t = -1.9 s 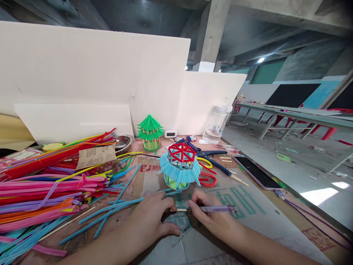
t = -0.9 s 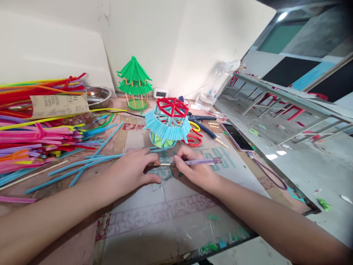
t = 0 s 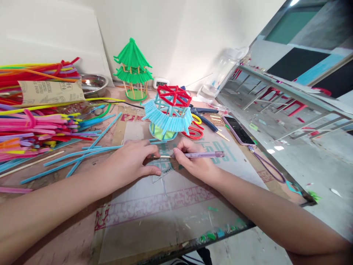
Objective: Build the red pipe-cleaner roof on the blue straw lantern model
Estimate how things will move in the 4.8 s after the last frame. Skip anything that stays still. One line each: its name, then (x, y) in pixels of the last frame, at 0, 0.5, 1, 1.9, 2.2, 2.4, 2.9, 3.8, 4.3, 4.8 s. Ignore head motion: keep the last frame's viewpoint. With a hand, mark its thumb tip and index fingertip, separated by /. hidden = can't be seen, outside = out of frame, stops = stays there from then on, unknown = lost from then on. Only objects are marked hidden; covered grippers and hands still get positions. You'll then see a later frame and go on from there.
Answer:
purple pen: (202, 155) (202, 155) (200, 155) (228, 167) (207, 140) (199, 130) hidden hidden hidden hidden
long wooden stick: (164, 157) (165, 157) (165, 157) (175, 156) (212, 125) (228, 56) outside (217, 1) (203, 15) (207, 11)
left hand: (161, 173)/(156, 161) (161, 172)/(156, 161) (161, 172)/(156, 161) (158, 153)/(156, 157) (163, 142)/(162, 147) (184, 100)/(179, 108) (193, 66)/(187, 75) (176, 83)/(170, 92) (186, 64)/(184, 72) (192, 63)/(192, 71)
right hand: (174, 149)/(180, 156) (174, 150)/(180, 157) (173, 151)/(180, 158) (190, 146)/(190, 151) unknown

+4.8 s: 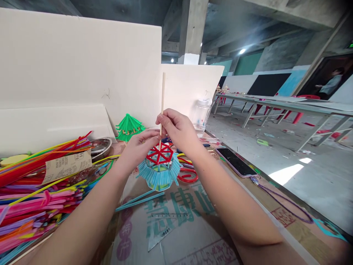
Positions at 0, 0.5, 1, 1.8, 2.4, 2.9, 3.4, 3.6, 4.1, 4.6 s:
long wooden stick: (162, 112) (162, 112) (162, 112) (165, 105) (140, 106) (136, 113) (151, 115) (154, 121) (163, 124) (163, 118)
left hand: (162, 136)/(166, 137) (163, 136)/(166, 136) (163, 136)/(166, 137) (162, 134)/(165, 135) (141, 142)/(145, 146) (134, 157)/(139, 162) (137, 159)/(141, 166) (138, 160)/(136, 176) (144, 164)/(137, 187) (139, 163)/(141, 180)
right hand: (158, 115)/(157, 125) (158, 115)/(157, 125) (158, 115)/(157, 125) (159, 111)/(157, 122) (187, 90)/(183, 106) (202, 161)/(199, 157) (200, 160)/(199, 149) (197, 159)/(196, 148) (185, 176)/(176, 166) (197, 160)/(187, 147)

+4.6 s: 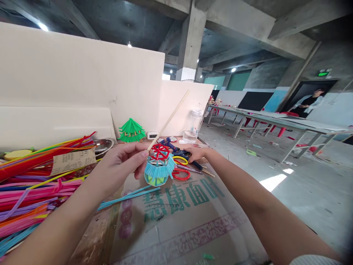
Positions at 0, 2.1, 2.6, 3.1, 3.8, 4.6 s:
long wooden stick: (167, 123) hidden hidden (159, 121) (166, 124) (166, 137)
dark blue cutting pliers: (188, 157) (188, 157) (188, 157) (187, 155) hidden (127, 162)
right hand: (190, 162)/(182, 150) (170, 143)/(171, 141) (174, 145)/(175, 143) (190, 165)/(187, 156) (169, 174)/(164, 161) (150, 167)/(148, 157)

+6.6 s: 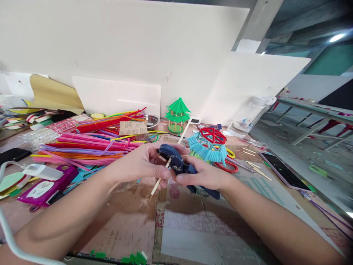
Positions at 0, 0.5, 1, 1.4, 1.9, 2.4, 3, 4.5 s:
long wooden stick: (170, 159) (172, 161) (169, 159) (190, 149) (154, 128) (150, 138) (174, 146) (168, 194)
dark blue cutting pliers: (182, 167) (183, 169) (178, 169) (178, 172) (191, 158) (196, 157) (181, 160) (187, 171)
left hand: (173, 176)/(185, 152) (177, 181)/(188, 153) (168, 184)/(186, 152) (171, 182)/(186, 162) (158, 134)/(161, 119) (160, 136)/(160, 139) (172, 159)/(170, 128) (181, 171)/(188, 147)
right hand: (175, 180)/(168, 172) (178, 188)/(174, 183) (174, 180)/(169, 173) (176, 182)/(171, 175) (177, 160)/(172, 148) (182, 158)/(176, 141) (178, 166)/(173, 147) (181, 187)/(175, 179)

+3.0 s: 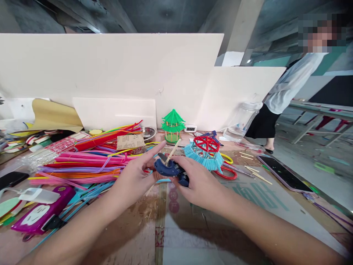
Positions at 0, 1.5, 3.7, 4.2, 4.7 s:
long wooden stick: (168, 158) (161, 210) hidden (146, 209) (140, 213)
dark blue cutting pliers: (176, 172) (181, 184) (164, 179) (175, 177) (173, 175)
left hand: (166, 172)/(163, 141) (173, 185)/(180, 159) unknown
right hand: (174, 178)/(167, 159) (175, 201)/(170, 193) (169, 210)/(157, 172) (175, 196)/(164, 186) (172, 199)/(166, 186)

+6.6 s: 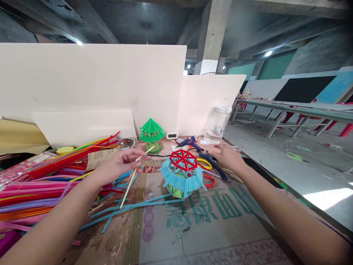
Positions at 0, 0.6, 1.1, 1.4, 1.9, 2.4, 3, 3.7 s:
long wooden stick: (132, 178) (145, 192) (139, 180) (139, 180) hidden hidden hidden hidden
short wooden stick piece: hidden (175, 146) (199, 142) (194, 143) (193, 141) (188, 147) (186, 148) (175, 147)
blue lantern model with red top: (183, 174) (183, 174) (183, 174) (183, 174) (183, 174) (183, 174) (180, 172) (166, 168)
left hand: (144, 164)/(147, 159) (160, 166)/(168, 151) (144, 161)/(145, 157) (168, 146)/(165, 145) (140, 173)/(135, 177) unknown
right hand: (210, 151)/(215, 147) (187, 148)/(181, 153) (200, 137)/(198, 140) (194, 140)/(195, 144) (193, 142)/(194, 145) (188, 146)/(190, 150) (187, 147)/(188, 151) (176, 147)/(175, 149)

